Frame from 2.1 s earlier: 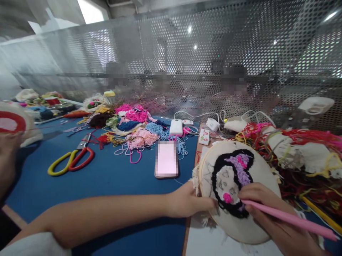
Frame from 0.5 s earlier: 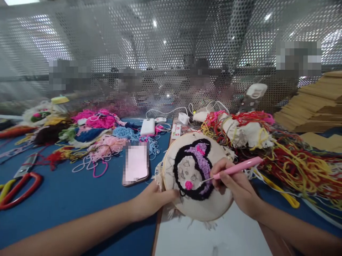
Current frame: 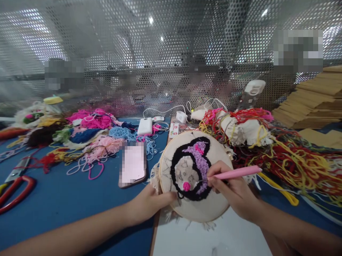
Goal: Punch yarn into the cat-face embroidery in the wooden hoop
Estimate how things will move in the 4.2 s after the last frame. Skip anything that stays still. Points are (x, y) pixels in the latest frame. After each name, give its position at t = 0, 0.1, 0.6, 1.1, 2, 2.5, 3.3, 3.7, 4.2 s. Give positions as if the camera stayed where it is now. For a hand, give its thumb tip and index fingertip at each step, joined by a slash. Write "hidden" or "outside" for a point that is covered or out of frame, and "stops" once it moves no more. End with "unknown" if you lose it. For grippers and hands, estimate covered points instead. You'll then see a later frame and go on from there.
pink punch needle: (234, 174) (232, 173) (218, 191) (239, 164) (231, 173) (236, 164) (227, 186) (233, 194) (226, 190)
left hand: (180, 195)/(187, 197) (180, 196)/(188, 193) (182, 198)/(191, 188) (180, 197)/(189, 192) (180, 197)/(188, 193) (179, 197)/(183, 198) (180, 197)/(189, 183) (181, 199)/(190, 185) (181, 200)/(189, 193)
right hand: (210, 176)/(209, 182) (208, 177)/(208, 182) (197, 190)/(198, 190) (220, 168)/(217, 175) (205, 179)/(205, 182) (218, 167)/(215, 173) (202, 188)/(201, 187) (203, 190)/(199, 189) (204, 185)/(203, 184)

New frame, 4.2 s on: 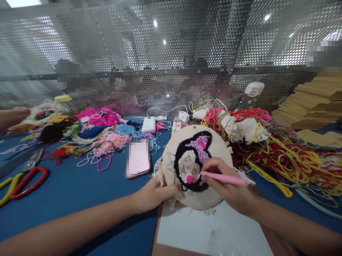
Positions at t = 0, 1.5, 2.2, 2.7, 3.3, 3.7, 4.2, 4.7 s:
wooden embroidery hoop with cat design: (198, 167) (197, 167) (199, 167) (198, 166) (198, 167) (198, 167) (191, 172) (192, 167)
pink punch needle: (224, 178) (233, 159) (222, 178) (231, 154) (232, 154) (223, 175) (213, 177) (210, 174)
left hand: (183, 187)/(190, 183) (182, 184)/(185, 186) (183, 187)/(192, 176) (182, 184)/(183, 186) (183, 185)/(184, 189) (183, 187)/(192, 174) (180, 170)/(186, 168) (188, 181)/(192, 165)
right hand: (204, 175)/(203, 174) (215, 161)/(216, 163) (202, 177)/(200, 176) (217, 156)/(216, 162) (216, 157)/(215, 161) (202, 175)/(200, 176) (197, 175)/(195, 178) (200, 172)/(193, 172)

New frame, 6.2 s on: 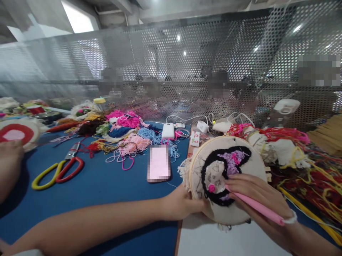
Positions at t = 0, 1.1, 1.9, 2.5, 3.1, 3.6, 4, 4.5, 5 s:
pink punch needle: (255, 205) (265, 188) (274, 182) (273, 194) (259, 207) (269, 178) (273, 176) (268, 189) (255, 204)
left hand: (214, 205)/(225, 193) (216, 206)/(223, 191) (216, 205)/(221, 193) (218, 210)/(225, 199) (220, 213)/(228, 203) (215, 206)/(214, 203) (215, 207)/(217, 201) (216, 210)/(218, 203) (219, 213)/(224, 206)
right hand: (237, 196)/(226, 190) (242, 189)/(237, 185) (247, 183)/(244, 180) (241, 191)/(239, 187) (231, 196)/(230, 195) (246, 179)/(244, 179) (249, 176)/(249, 177) (238, 186)/(239, 184) (230, 193)/(229, 190)

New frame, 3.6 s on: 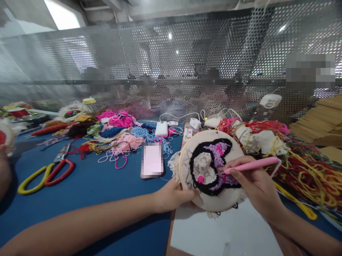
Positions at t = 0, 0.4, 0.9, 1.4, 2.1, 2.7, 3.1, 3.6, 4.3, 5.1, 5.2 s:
pink punch needle: (251, 166) (254, 163) (249, 175) (239, 190) (254, 177) (260, 177) (260, 178) (257, 180) (249, 171) (259, 171) (259, 171)
left hand: (204, 195)/(203, 193) (203, 196)/(206, 191) (204, 199)/(207, 193) (206, 201)/(212, 194) (203, 199)/(206, 194) (202, 199)/(205, 195) (202, 199)/(205, 194) (204, 200)/(205, 197) (202, 198)/(205, 195) (203, 195)/(203, 196) (203, 194)/(202, 196)
right hand: (231, 169)/(230, 169) (234, 165)/(234, 166) (225, 175)/(225, 173) (218, 182)/(216, 179) (229, 176)/(227, 173) (234, 175)/(231, 172) (232, 175)/(231, 172) (231, 178)/(227, 172) (225, 172)/(223, 172) (234, 170)/(234, 168) (233, 170)/(233, 167)

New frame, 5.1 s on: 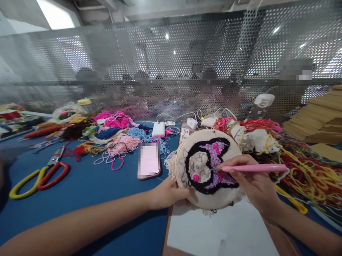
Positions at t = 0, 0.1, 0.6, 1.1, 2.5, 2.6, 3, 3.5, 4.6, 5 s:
pink punch needle: (252, 169) (252, 169) (243, 177) (241, 182) (247, 171) (245, 170) (238, 184) (247, 171) (239, 179) (255, 174)
left hand: (198, 193)/(198, 195) (199, 193)/(198, 195) (198, 197)/(197, 196) (198, 197)/(200, 196) (199, 192)/(198, 192) (199, 193)/(198, 193) (200, 202)/(201, 200) (199, 195)/(198, 193) (200, 202)/(199, 198) (200, 194)/(198, 194)
right hand: (228, 168)/(228, 167) (228, 168)/(227, 166) (221, 176)/(216, 171) (219, 179)/(215, 176) (222, 170)/(221, 166) (221, 171)/(219, 167) (215, 178)/(212, 176) (222, 170)/(220, 169) (214, 175)/(214, 173) (224, 169)/(224, 168)

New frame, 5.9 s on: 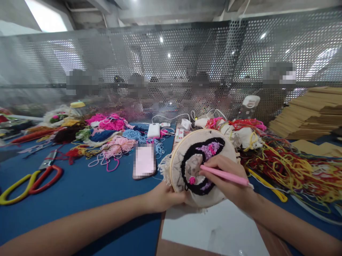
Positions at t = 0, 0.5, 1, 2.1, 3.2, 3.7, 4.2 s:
pink punch needle: (224, 175) (237, 162) (236, 162) (243, 159) (228, 166) (240, 157) (232, 163)
left hand: (194, 198)/(195, 195) (193, 191)/(190, 192) (192, 191)/(191, 192) (190, 196)/(191, 196) (193, 196)/(192, 196) (193, 191)/(191, 192) (192, 197)/(191, 196)
right hand: (203, 172)/(204, 171) (212, 162)/(214, 164) (212, 161)/(214, 163) (219, 159)/(217, 162) (207, 166)/(209, 167) (216, 157)/(217, 158) (208, 161)/(211, 164)

